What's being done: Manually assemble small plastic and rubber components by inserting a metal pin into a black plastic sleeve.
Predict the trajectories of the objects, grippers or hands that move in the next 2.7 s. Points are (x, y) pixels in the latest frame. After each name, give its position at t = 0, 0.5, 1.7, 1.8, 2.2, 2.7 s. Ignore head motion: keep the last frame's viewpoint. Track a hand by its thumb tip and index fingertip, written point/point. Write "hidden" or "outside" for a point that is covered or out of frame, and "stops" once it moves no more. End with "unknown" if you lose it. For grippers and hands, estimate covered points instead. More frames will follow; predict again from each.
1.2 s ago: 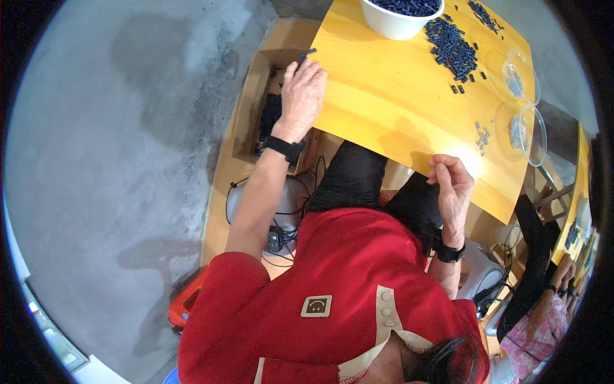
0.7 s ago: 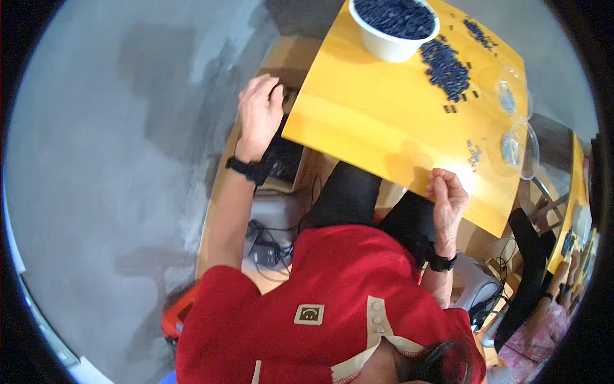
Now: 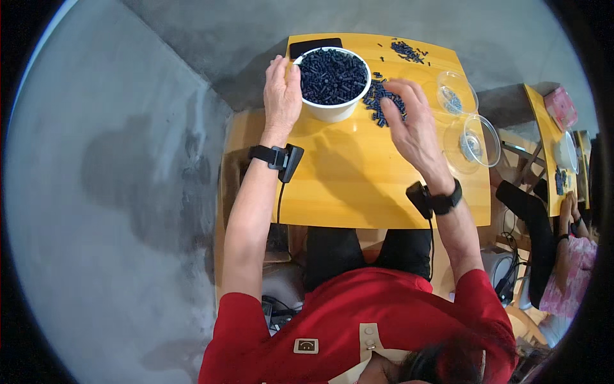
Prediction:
handful of black plastic sleeves: hidden hidden hidden hidden (322, 65) (373, 77)
left hand: (294, 68)/(286, 60) (312, 60)/(299, 53) (300, 52)/(310, 58) (301, 52)/(311, 58) (301, 51)/(309, 56) (292, 58)/(292, 52)
right hand: (387, 101)/(389, 86) (321, 75)/(335, 51) (314, 73)/(317, 65) (314, 71)/(318, 64) (317, 55)/(326, 58) (369, 49)/(364, 63)

